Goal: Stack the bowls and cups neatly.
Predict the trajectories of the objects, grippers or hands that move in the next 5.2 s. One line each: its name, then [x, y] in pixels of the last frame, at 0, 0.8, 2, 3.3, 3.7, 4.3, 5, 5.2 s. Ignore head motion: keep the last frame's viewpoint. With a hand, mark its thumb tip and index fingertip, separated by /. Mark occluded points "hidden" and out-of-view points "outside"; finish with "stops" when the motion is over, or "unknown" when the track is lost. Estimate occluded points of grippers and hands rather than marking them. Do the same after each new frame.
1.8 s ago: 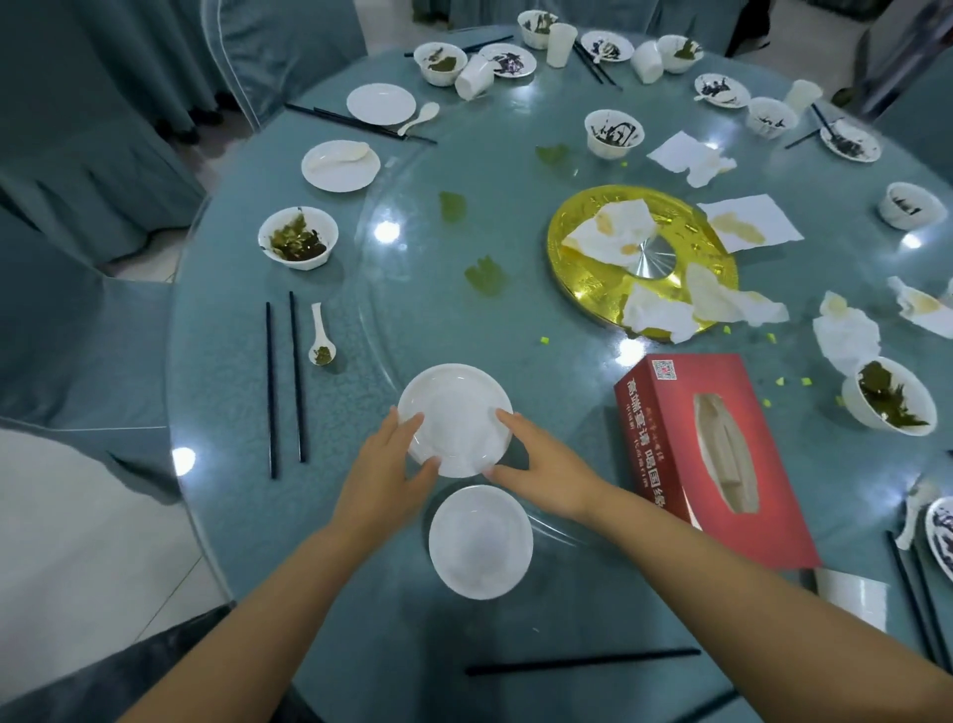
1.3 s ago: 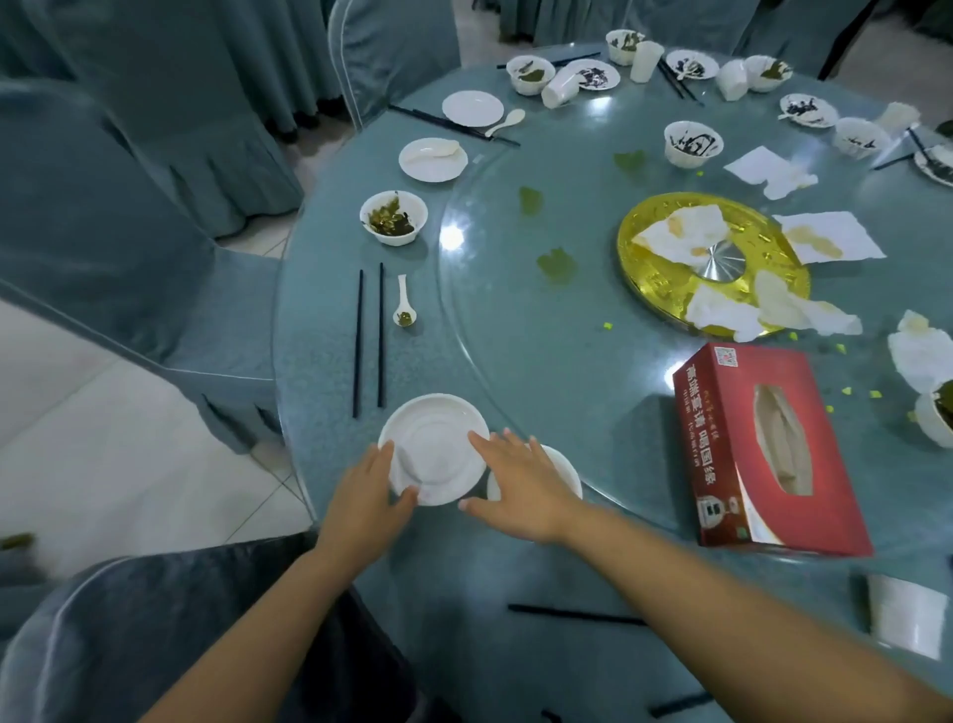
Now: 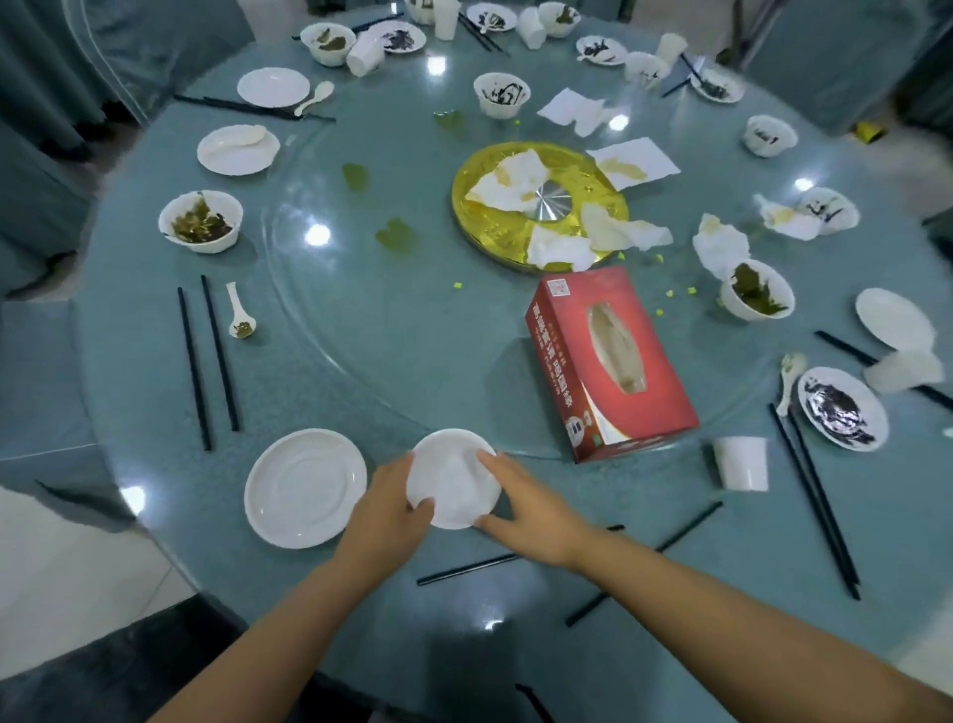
empty white bowl: [453, 479] [824, 486] [842, 290] hidden hidden hidden hidden hidden
white bowl with green leaves: [756, 292] [756, 292] [767, 273] [550, 488] [452, 505] stops
left hand: [432, 500]/[420, 461] [680, 485]/[706, 441] [715, 310]/[737, 274] [505, 499]/[520, 466] [428, 536]/[427, 490] [436, 520]/[409, 464] [816, 482]/[787, 424] [850, 459]/[835, 411]
right hand: [474, 516]/[479, 446] [772, 531]/[773, 456] [805, 285]/[802, 277] [588, 460]/[576, 449] [477, 464]/[485, 475] [495, 482]/[493, 451] [849, 478]/[835, 440] [907, 471]/[896, 441]

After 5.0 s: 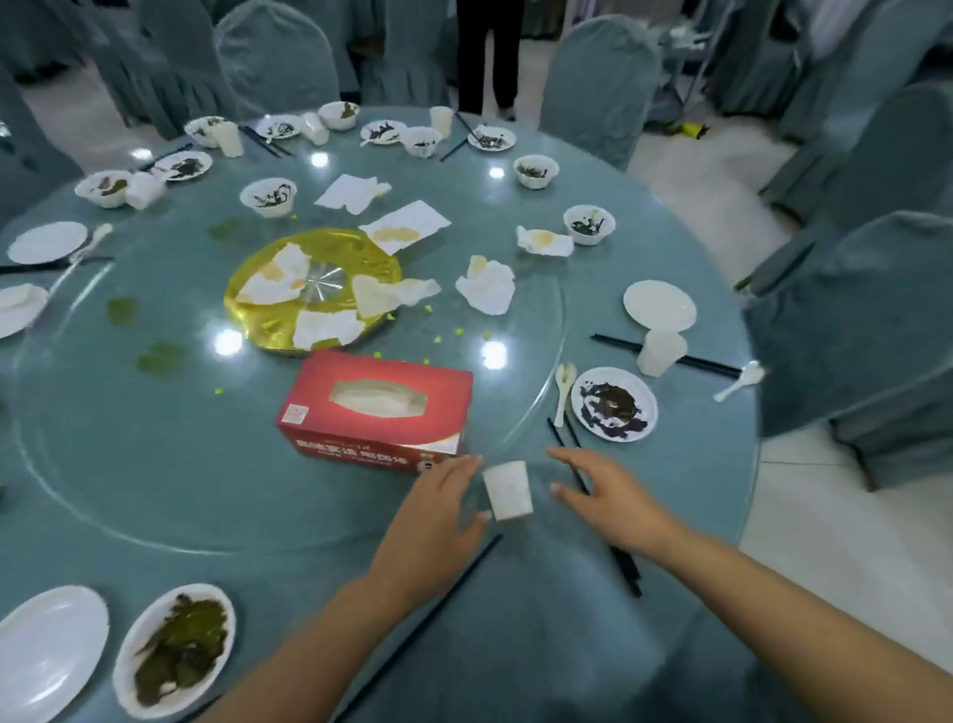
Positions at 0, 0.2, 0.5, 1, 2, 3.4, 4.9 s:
white plate with dark sauce: [614, 404] [614, 404] [614, 404] [615, 402] [672, 285] [653, 297] [403, 410]
left hand: [491, 509]/[476, 455] [558, 467]/[547, 422] [591, 421]/[585, 395] [593, 420]/[583, 398] [650, 290]/[636, 263] [641, 310]/[635, 297] [365, 456]/[341, 403]
right hand: [550, 488]/[546, 452] [628, 459]/[625, 430] [653, 425]/[655, 402] [650, 417]/[654, 400] [692, 292]/[707, 275] [667, 299]/[679, 290] [447, 432]/[442, 379]

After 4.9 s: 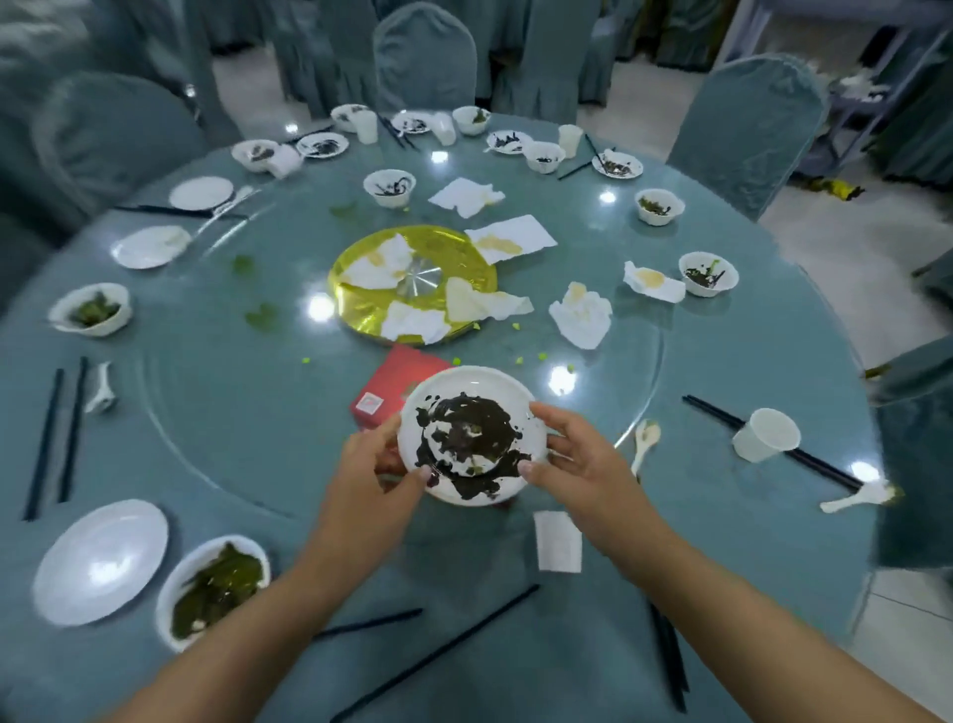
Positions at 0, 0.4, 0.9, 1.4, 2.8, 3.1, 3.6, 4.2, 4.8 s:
white plate with dark sauce: [472, 435] [201, 520] [90, 558] [102, 564] stops
white plastic cup: [558, 541] [558, 541] [558, 541] [558, 541] [558, 541] [558, 541] [551, 538] [525, 554] [607, 480]
left hand: [423, 472]/[413, 411] [143, 572]/[128, 526] [30, 612]/[39, 582] [57, 612]/[51, 586] [277, 564]/[275, 502] [422, 581]/[417, 517] [482, 584]/[462, 532] [527, 599]/[526, 534] [614, 513]/[596, 456]
right hand: [513, 473]/[521, 414] [221, 552]/[250, 487] [89, 571]/[127, 513] [95, 581]/[137, 517] [363, 552]/[380, 499] [523, 569]/[529, 525] [550, 542]/[565, 510] [527, 577]/[551, 569] [687, 492]/[693, 470]

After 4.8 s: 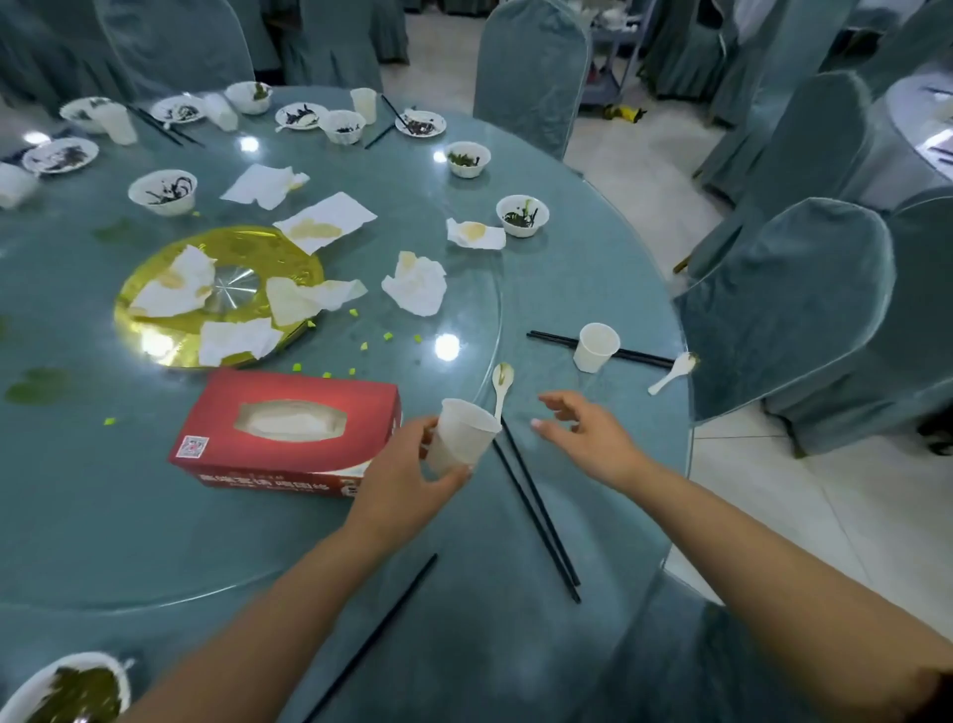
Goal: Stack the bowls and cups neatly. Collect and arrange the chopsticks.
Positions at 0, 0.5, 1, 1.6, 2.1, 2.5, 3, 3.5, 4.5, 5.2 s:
white plastic cup: [460, 437] [492, 408] [486, 436] [416, 513] [222, 613] [38, 690] outside outside [243, 625] [235, 625]
white plastic cup: [596, 347] [592, 342] [559, 366] [433, 488] [234, 583] [28, 668] outside outside [224, 622] [223, 626]
left hand: [469, 466]/[443, 418] [505, 425]/[479, 386] [501, 454]/[479, 410] [424, 555]/[403, 487] [235, 663]/[199, 592] outside outside outside outside/[115, 670] outside/[254, 665]
right hand: [531, 422]/[534, 400] [576, 351]/[599, 321] [555, 373]/[564, 329] [442, 519]/[416, 434] [204, 644]/[180, 538] outside outside outside [180, 679]/[218, 566] [384, 667]/[419, 571]

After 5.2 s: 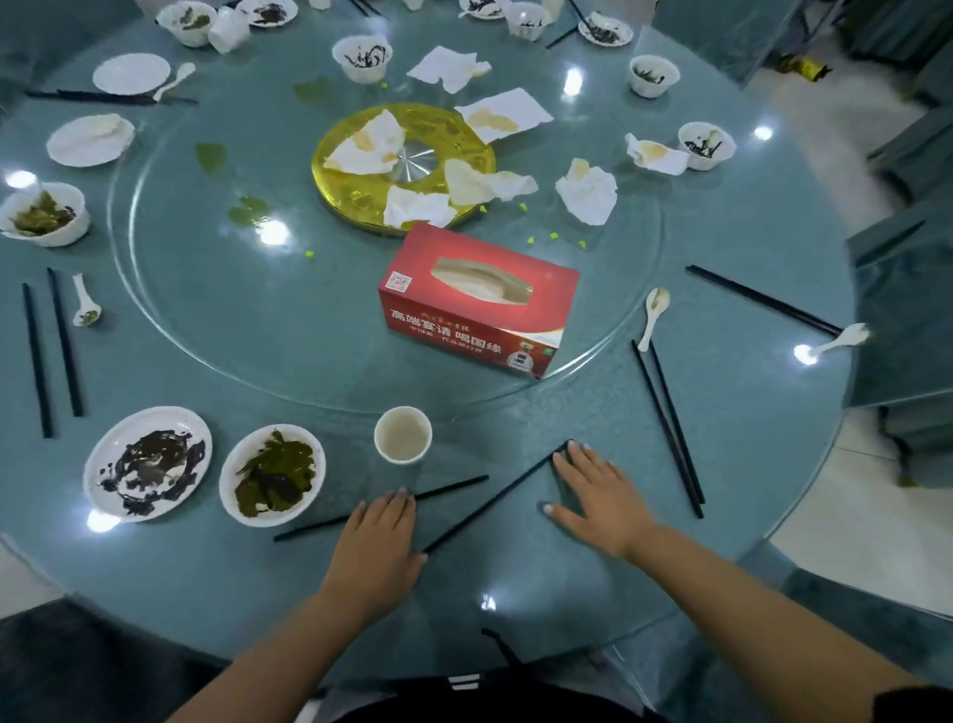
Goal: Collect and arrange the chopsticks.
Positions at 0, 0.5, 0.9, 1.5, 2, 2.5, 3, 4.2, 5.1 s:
black chopsticks: [417, 502] [454, 501] [491, 504] [492, 498] [498, 496] [528, 494] [507, 497] [557, 459] [662, 357]
black chopsticks: [669, 428] [669, 428] [669, 428] [669, 428] [672, 416] [672, 432] [654, 487] [579, 452] hidden
left hand: [428, 537]/[414, 477] [483, 575]/[458, 515] [494, 551]/[508, 498] [489, 496]/[481, 481] [492, 493]/[486, 480] [537, 470]/[538, 480] [522, 478]/[525, 488] [565, 439]/[576, 445] [671, 349]/[676, 350]
right hand: [538, 503]/[558, 447] [559, 502]/[552, 450] [598, 491]/[584, 439] [631, 487]/[628, 440] [680, 471]/[690, 449] [685, 474]/[693, 468] [658, 539]/[670, 543] [577, 509]/[581, 521] [752, 383]/[750, 376]

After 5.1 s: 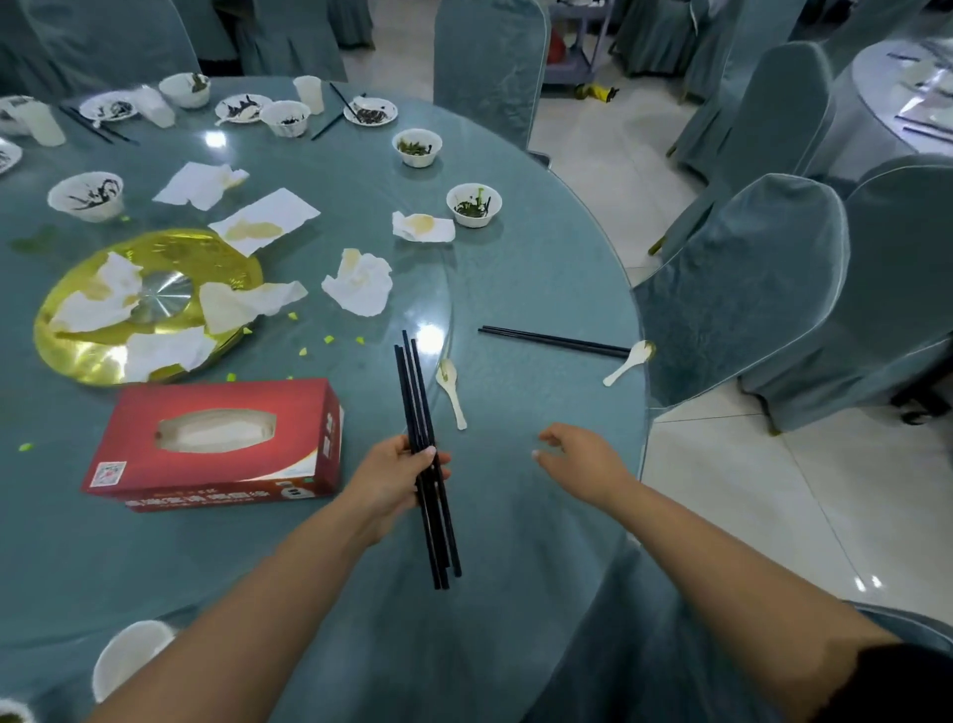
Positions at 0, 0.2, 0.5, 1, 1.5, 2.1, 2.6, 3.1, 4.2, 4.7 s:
black chopsticks: [426, 462] [437, 448] [440, 426] [431, 425] [421, 445] [445, 537] [442, 623] [472, 604] [471, 546] [380, 496]
black chopsticks: [555, 341] [555, 341] [555, 341] [537, 336] [525, 372] [531, 512] [487, 569] [477, 583] hidden hidden
left hand: [432, 451]/[440, 448] [442, 438]/[450, 430] [445, 418]/[452, 411] [436, 419]/[440, 413] [426, 437]/[432, 429] [449, 525]/[456, 521] [453, 611]/[460, 609] [487, 602]/[470, 607] [457, 558]/[452, 545] [371, 545]/[365, 520]
right hand: [534, 450]/[538, 438] [564, 404]/[569, 386] [563, 365]/[569, 336] [538, 344]/[526, 316] [518, 364]/[523, 361] [518, 492]/[533, 491] [494, 607]/[489, 593] [501, 625]/[477, 620] [516, 530]/[512, 536] [359, 518]/[355, 494]

